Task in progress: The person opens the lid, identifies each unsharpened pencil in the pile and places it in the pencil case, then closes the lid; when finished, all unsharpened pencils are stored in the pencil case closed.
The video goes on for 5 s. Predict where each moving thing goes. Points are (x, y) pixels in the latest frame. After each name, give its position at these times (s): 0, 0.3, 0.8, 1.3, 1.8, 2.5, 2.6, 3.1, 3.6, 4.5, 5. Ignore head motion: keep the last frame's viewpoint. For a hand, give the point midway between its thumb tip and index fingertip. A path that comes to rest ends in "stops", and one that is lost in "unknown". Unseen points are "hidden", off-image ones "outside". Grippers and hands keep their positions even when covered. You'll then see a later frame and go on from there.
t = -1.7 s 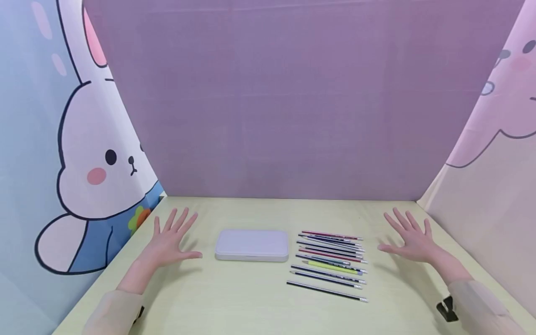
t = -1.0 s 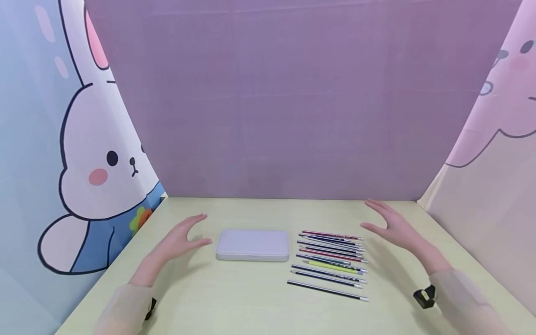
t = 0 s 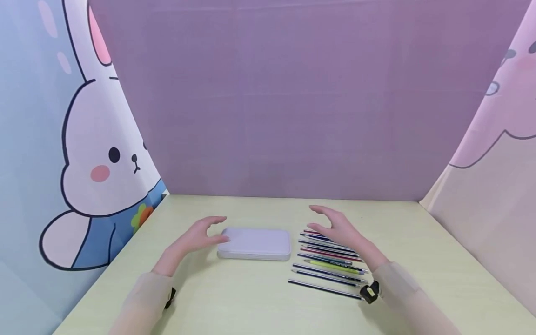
left hand: (225, 229) (228, 232) (227, 237) (225, 241) (225, 240) (227, 233) (226, 232) (224, 234) (223, 236) (220, 244) (221, 246)
right hand: (308, 216) (290, 220) (267, 230) (257, 241) (256, 245) (257, 234) (256, 234) (256, 238) (258, 229) (277, 215) (284, 210)

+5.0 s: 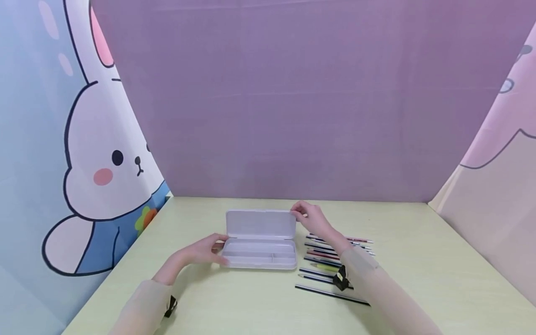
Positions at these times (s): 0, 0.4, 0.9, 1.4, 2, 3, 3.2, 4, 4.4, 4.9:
right hand: (290, 213) (290, 213) (292, 218) (290, 220) (294, 218) (338, 225) (344, 228) (357, 239) (357, 242) (359, 243)

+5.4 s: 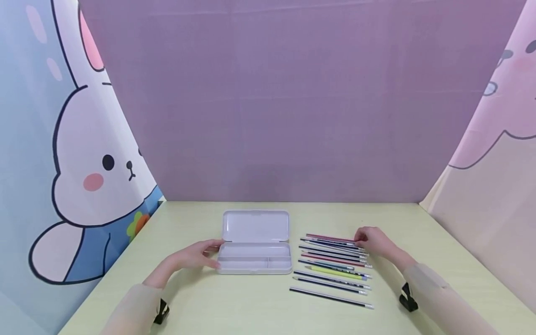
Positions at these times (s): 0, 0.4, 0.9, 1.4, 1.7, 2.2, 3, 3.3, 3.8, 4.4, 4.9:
red unsharpened pencil: (337, 238) (337, 236) (332, 229) (315, 228) (301, 228) (280, 231) (261, 243) (259, 243) (256, 243) (255, 246) (256, 248)
right hand: (354, 244) (354, 241) (350, 232) (333, 232) (320, 232) (299, 234) (278, 242) (275, 245) stops

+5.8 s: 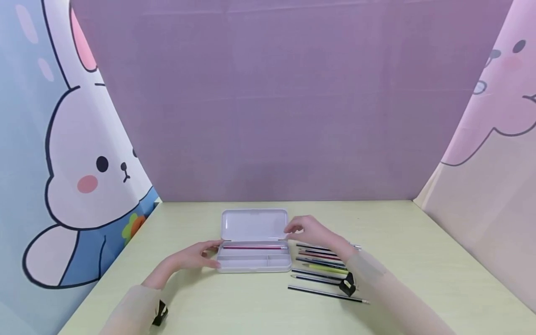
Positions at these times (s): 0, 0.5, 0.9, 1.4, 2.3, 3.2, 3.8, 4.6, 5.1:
dark blue unsharpened pencil: hidden hidden (329, 241) (329, 241) (329, 241) (329, 241) (329, 242) (327, 240) (323, 229)
right hand: (285, 236) (300, 231) (312, 231) (330, 233) (342, 239) (345, 246) (344, 246) (344, 244) (341, 235)

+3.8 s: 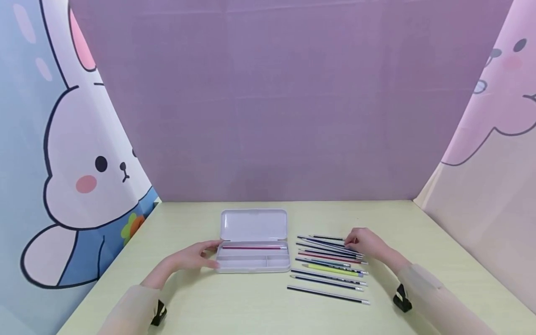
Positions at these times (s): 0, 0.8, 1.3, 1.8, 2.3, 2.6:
dark blue unsharpened pencil: (328, 242) (327, 240) (323, 229) (312, 226) (298, 226) (287, 226)
right hand: (344, 246) (344, 244) (340, 235) (330, 231) (316, 230) (306, 230)

